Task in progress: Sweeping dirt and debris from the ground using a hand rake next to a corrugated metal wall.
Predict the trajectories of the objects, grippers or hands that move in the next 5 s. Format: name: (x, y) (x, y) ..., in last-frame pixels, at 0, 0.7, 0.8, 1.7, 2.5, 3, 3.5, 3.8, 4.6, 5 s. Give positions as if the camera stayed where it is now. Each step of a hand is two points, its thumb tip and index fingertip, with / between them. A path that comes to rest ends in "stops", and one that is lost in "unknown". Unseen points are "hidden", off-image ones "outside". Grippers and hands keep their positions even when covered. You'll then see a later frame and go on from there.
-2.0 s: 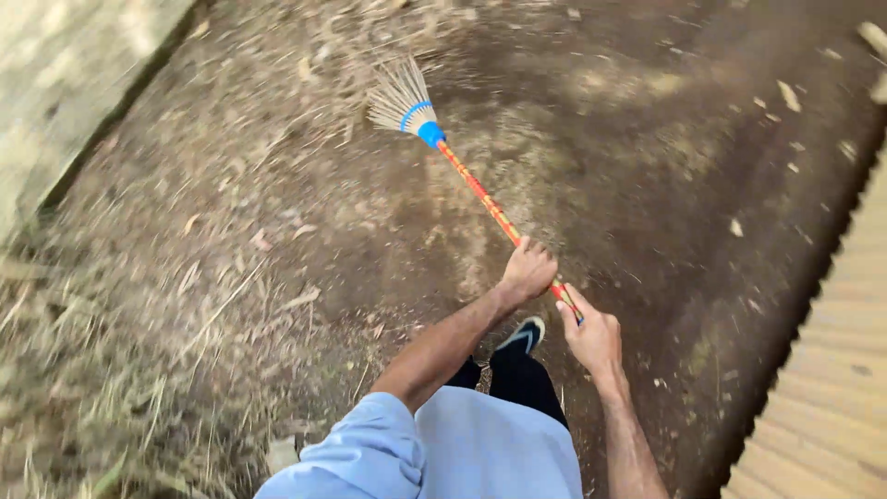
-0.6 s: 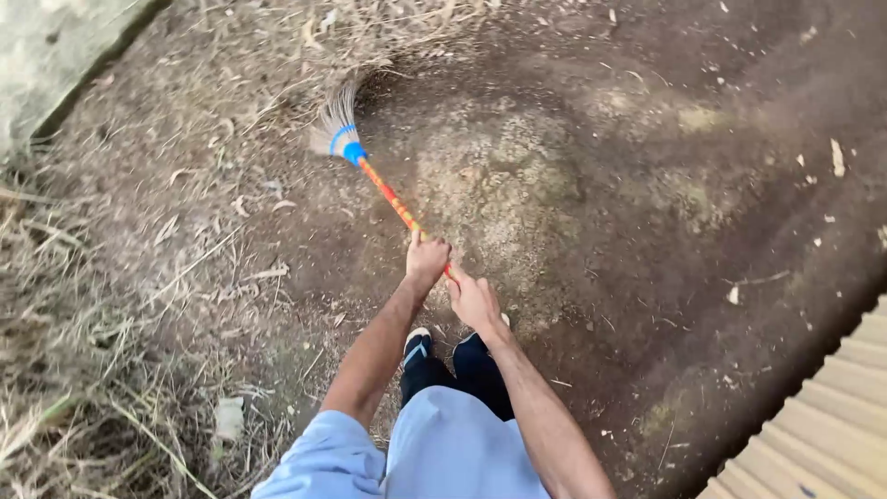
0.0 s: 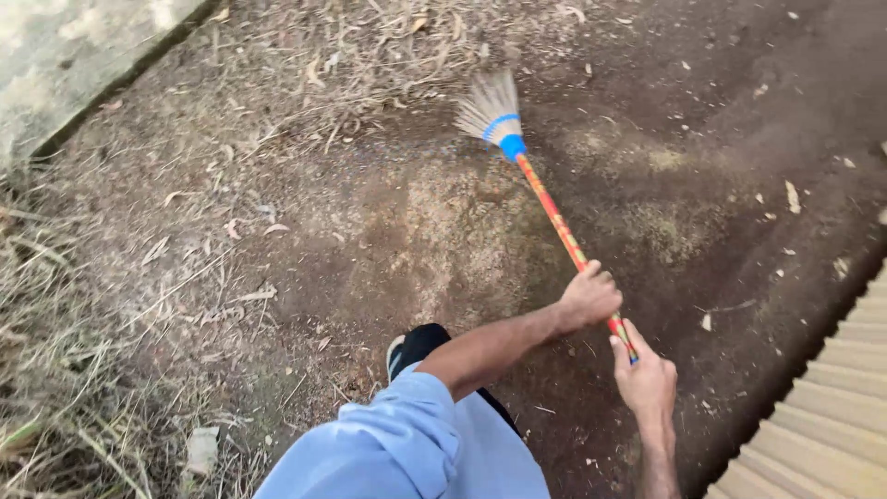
stick broom with red and yellow handle and blue collar: (549, 207) (425, 199) (361, 194) (289, 147) (668, 194) (520, 126) (508, 85) (613, 111) (438, 121) (282, 126)
left hand: (613, 302)/(606, 304) (460, 272)/(465, 278) (415, 255)/(421, 263) (396, 200)/(397, 198) (645, 283)/(643, 288) (542, 212)/(542, 211) (561, 179)/(560, 177) (642, 211)/(641, 214) (462, 192)/(469, 195) (340, 182)/(351, 183)
right hand: (616, 341)/(625, 321) (460, 297)/(467, 282) (419, 276)/(421, 260) (393, 213)/(393, 195) (634, 289)/(647, 287) (552, 211)/(552, 210) (581, 182)/(582, 171) (646, 233)/(657, 221) (455, 208)/(462, 195) (329, 189)/(341, 186)

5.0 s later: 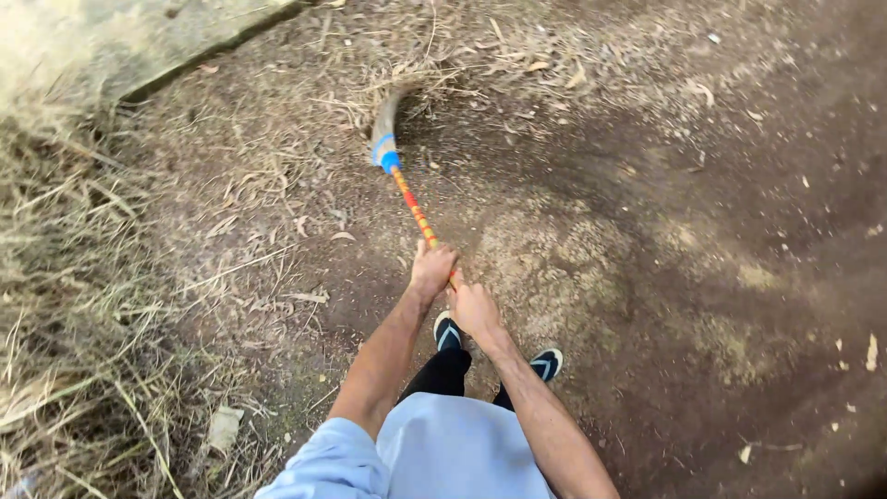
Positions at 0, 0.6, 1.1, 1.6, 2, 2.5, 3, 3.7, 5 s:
stick broom with red and yellow handle and blue collar: (409, 198) (283, 221) (346, 250) (338, 236) (386, 229) (419, 222) (586, 217) outside (820, 198)
left hand: (447, 260)/(456, 263) (373, 244)/(379, 245) (430, 286)/(433, 278) (452, 277)/(452, 266) (463, 291)/(465, 279) (503, 287)/(506, 279) (634, 316)/(632, 302) outside/(825, 496) (819, 280)/(807, 279)
right hand: (448, 290)/(456, 282) (386, 279)/(382, 264) (440, 301)/(441, 287) (467, 284)/(467, 267) (465, 310)/(472, 291) (531, 297)/(529, 278) (696, 364)/(692, 333) outside (860, 305)/(852, 285)

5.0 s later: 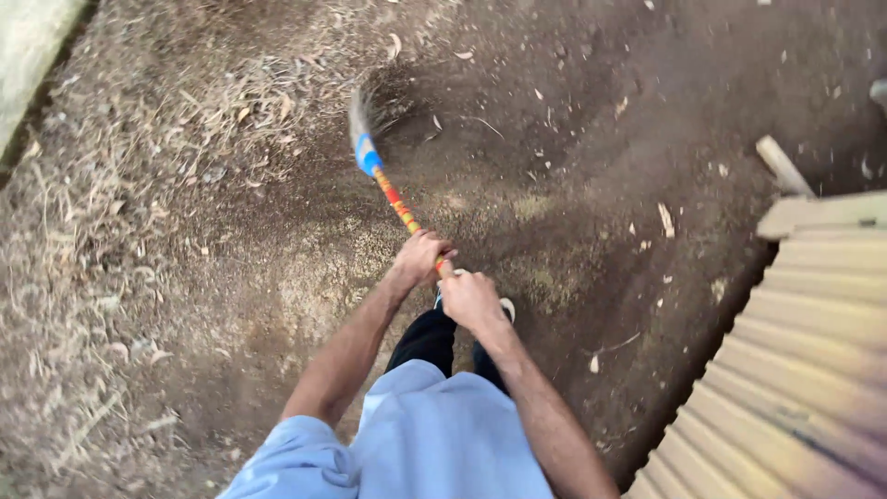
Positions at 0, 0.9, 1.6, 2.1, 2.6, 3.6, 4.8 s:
stick broom with red and yellow handle and blue collar: (391, 194) (604, 185) (298, 263) (286, 265) (554, 242) (247, 304) (485, 103)
left hand: (452, 255)/(442, 258) (621, 284)/(619, 279) (381, 296)/(382, 289) (403, 294)/(401, 282) (559, 345)/(565, 338) (342, 315)/(342, 309) (537, 184)/(543, 184)
right hand: (444, 287)/(444, 264) (620, 321)/(627, 305) (380, 316)/(380, 298) (398, 319)/(398, 299) (535, 380)/(552, 367) (331, 336)/(333, 320) (535, 182)/(535, 171)

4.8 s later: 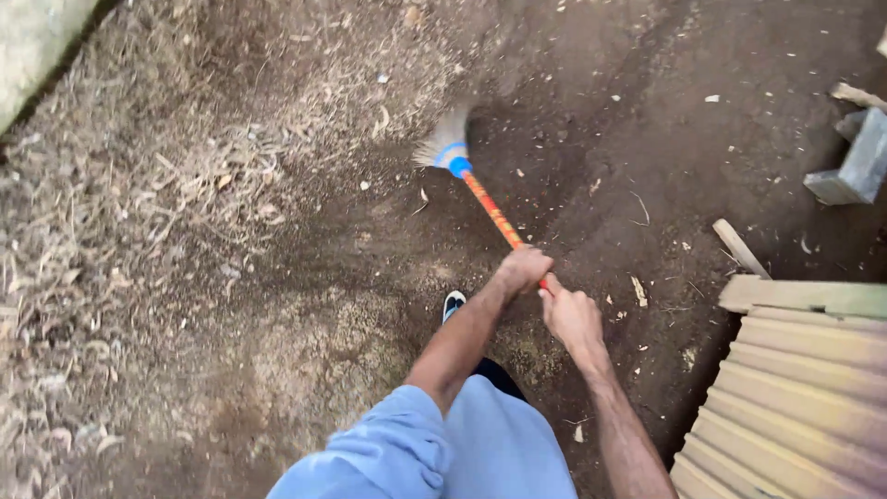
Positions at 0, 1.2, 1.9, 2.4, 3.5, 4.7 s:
stick broom with red and yellow handle and blue collar: (489, 205) (552, 161) (462, 185) (438, 194) (308, 265) (388, 405)
left hand: (536, 277)/(541, 277) (615, 259)/(620, 254) (514, 249)/(505, 251) (524, 266)/(527, 257) (399, 329)/(397, 321) (362, 478)/(361, 480)
right hand: (546, 294)/(543, 280) (620, 283)/(627, 262) (500, 276)/(499, 253) (543, 285)/(542, 266) (389, 362)/(394, 343) outside

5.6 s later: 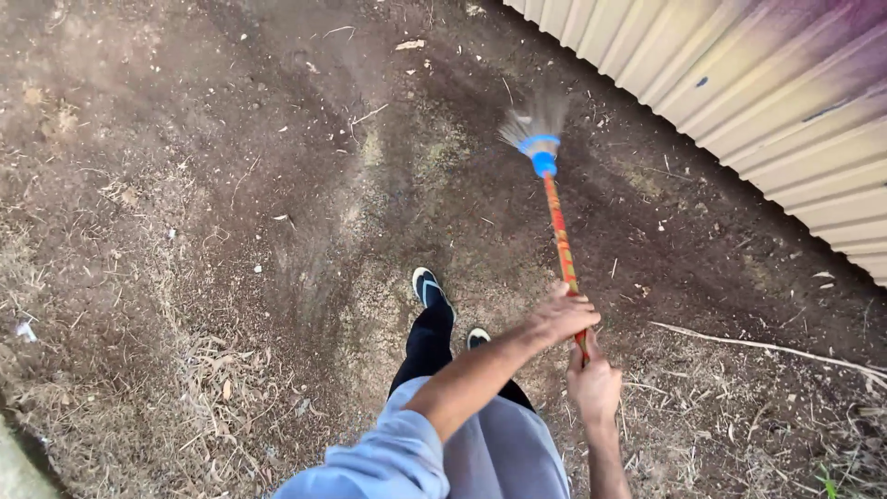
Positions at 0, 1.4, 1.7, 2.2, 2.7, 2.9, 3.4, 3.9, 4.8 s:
stick broom with red and yellow handle and blue collar: (559, 222) (392, 106) (415, 126) (282, 200) (272, 325) (299, 294) (362, 254) (238, 362) (296, 308)
left hand: (585, 331)/(580, 337) (485, 179)/(490, 171) (484, 195)/(494, 190) (370, 218)/(363, 219) (376, 314)/(374, 303) (419, 307)/(413, 286) (439, 299)/(448, 293) (353, 353)/(342, 329) (383, 329)/(387, 319)
right hand: (580, 350)/(587, 331) (467, 192)/(473, 173) (455, 202)/(461, 191) (347, 232)/(350, 221) (355, 317)/(359, 308) (407, 317)/(404, 300) (434, 323)/(435, 309) (332, 365)/(325, 353) (377, 351)/(372, 333)

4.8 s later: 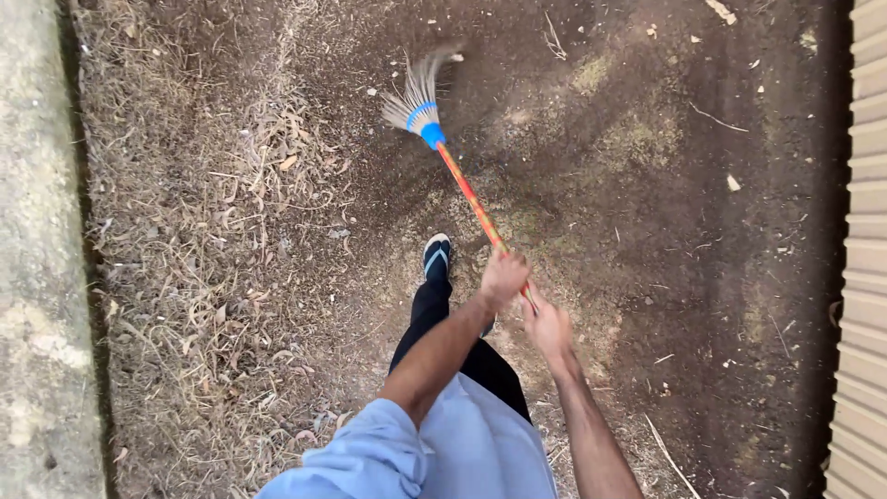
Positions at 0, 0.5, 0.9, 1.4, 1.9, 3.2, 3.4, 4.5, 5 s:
stick broom with red and yellow handle and blue collar: (467, 191) (471, 150) (547, 230) (553, 218) (387, 232) (382, 226) (400, 206) (489, 105) outside
left hand: (517, 276)/(526, 270) (525, 240)/(537, 235) (580, 346)/(582, 341) (599, 325)/(607, 318) (465, 283)/(473, 277) (452, 280)/(454, 272) (479, 254)/(479, 237) (560, 127)/(562, 106) (758, 90)/(792, 61)
right hand: (519, 303)/(522, 281) (525, 268)/(530, 249) (591, 365)/(602, 349) (590, 354)/(596, 336) (473, 317)/(471, 296) (453, 310)/(454, 291) (483, 280)/(479, 257) (642, 82)/(645, 83) (872, 114)/(877, 105)

